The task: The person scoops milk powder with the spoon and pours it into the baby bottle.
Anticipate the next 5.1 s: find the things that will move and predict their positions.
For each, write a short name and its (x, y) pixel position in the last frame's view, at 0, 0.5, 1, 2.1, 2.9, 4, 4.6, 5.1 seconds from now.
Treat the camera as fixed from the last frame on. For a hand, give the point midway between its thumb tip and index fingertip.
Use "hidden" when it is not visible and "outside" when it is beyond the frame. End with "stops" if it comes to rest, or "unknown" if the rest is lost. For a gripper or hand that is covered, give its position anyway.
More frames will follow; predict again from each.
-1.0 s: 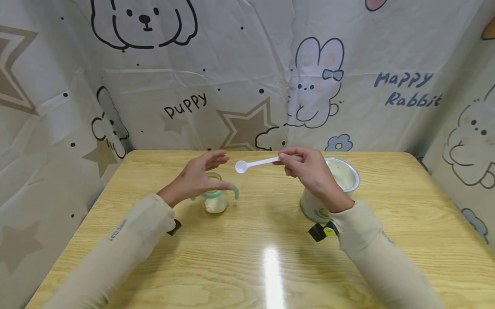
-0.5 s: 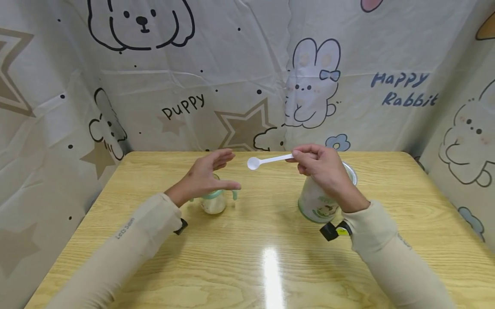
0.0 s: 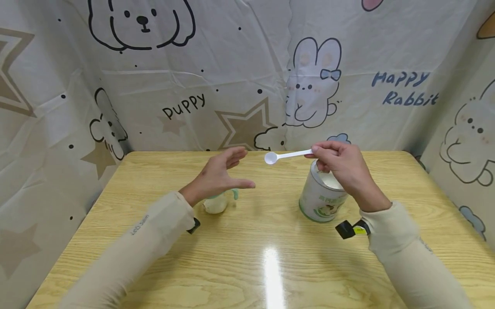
white plastic measuring spoon: (288, 155) (305, 155) (319, 156) (348, 163) (339, 173) (342, 169) (346, 170) (347, 166)
left hand: (250, 167) (266, 168) (279, 171) (311, 174) (326, 173) (326, 173) (326, 173) (321, 172)
right hand: (308, 150) (326, 150) (340, 150) (364, 155) (345, 166) (358, 160) (364, 162) (364, 159)

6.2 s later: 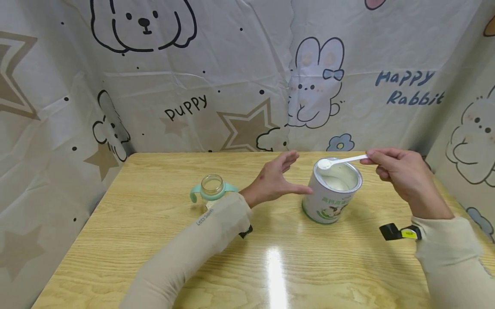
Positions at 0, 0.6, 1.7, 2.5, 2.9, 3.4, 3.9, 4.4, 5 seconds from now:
white plastic measuring spoon: (343, 160) (330, 160) (298, 161) (278, 161) (264, 161) (250, 162) (239, 166) (230, 169) (226, 174)
left hand: (302, 171) (293, 170) (263, 167) (235, 170) (225, 175) (220, 180) (218, 184) stops
right hand: (361, 153) (349, 152) (319, 152) (297, 152) (283, 152) (269, 153) (258, 157) (248, 160) (242, 166)

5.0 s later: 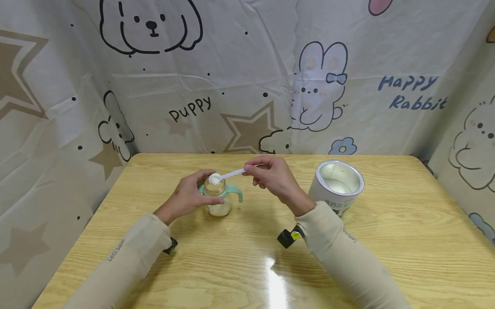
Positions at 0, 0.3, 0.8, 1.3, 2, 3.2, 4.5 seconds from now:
white plastic measuring spoon: (229, 175) (228, 175) (228, 176) (228, 176) (230, 179) (259, 165) (321, 158)
left hand: (221, 185) (221, 185) (221, 185) (221, 186) (220, 185) (230, 168) (275, 172)
right hand: (245, 167) (243, 169) (242, 173) (245, 176) (247, 177) (279, 157) (341, 153)

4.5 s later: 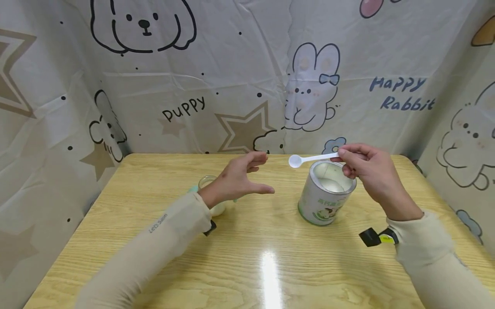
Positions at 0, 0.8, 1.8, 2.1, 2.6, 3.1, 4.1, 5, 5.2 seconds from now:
white plastic measuring spoon: (314, 158) (335, 164) (337, 175) (335, 178) (331, 185) (332, 178) (343, 177) (346, 169) (345, 166)
left hand: (270, 172) (294, 175) (317, 177) (322, 179) (323, 179) (322, 179) (322, 179) (302, 174) (294, 172)
right hand: (334, 153) (355, 159) (348, 167) (344, 172) (333, 183) (343, 167) (356, 167) (364, 160) (363, 157)

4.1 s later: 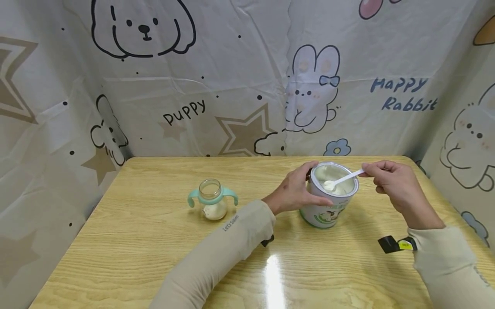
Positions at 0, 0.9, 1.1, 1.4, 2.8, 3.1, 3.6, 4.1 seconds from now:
white plastic measuring spoon: (344, 179) (347, 171) (346, 167) (342, 165) (311, 159) (302, 158) (286, 159) (271, 160)
left hand: (323, 181) (303, 176) (295, 174) (287, 173) (244, 170) (236, 171) (223, 175) (219, 182)
right hand: (358, 169) (365, 162) (364, 158) (360, 156) (328, 149) (320, 149) (304, 149) (289, 151)

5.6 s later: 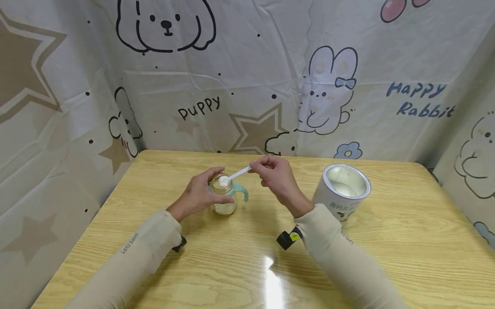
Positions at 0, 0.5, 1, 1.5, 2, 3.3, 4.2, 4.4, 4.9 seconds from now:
white plastic measuring spoon: (236, 175) (235, 178) (236, 178) (240, 175) (250, 170) (295, 159) (329, 162) (335, 163) (349, 167)
left hand: (230, 182) (229, 182) (230, 182) (230, 181) (235, 176) (266, 170) (290, 177) (295, 177) (306, 178)
right hand: (251, 165) (249, 171) (252, 177) (257, 172) (269, 166) (316, 156) (349, 160) (355, 161) (370, 164)

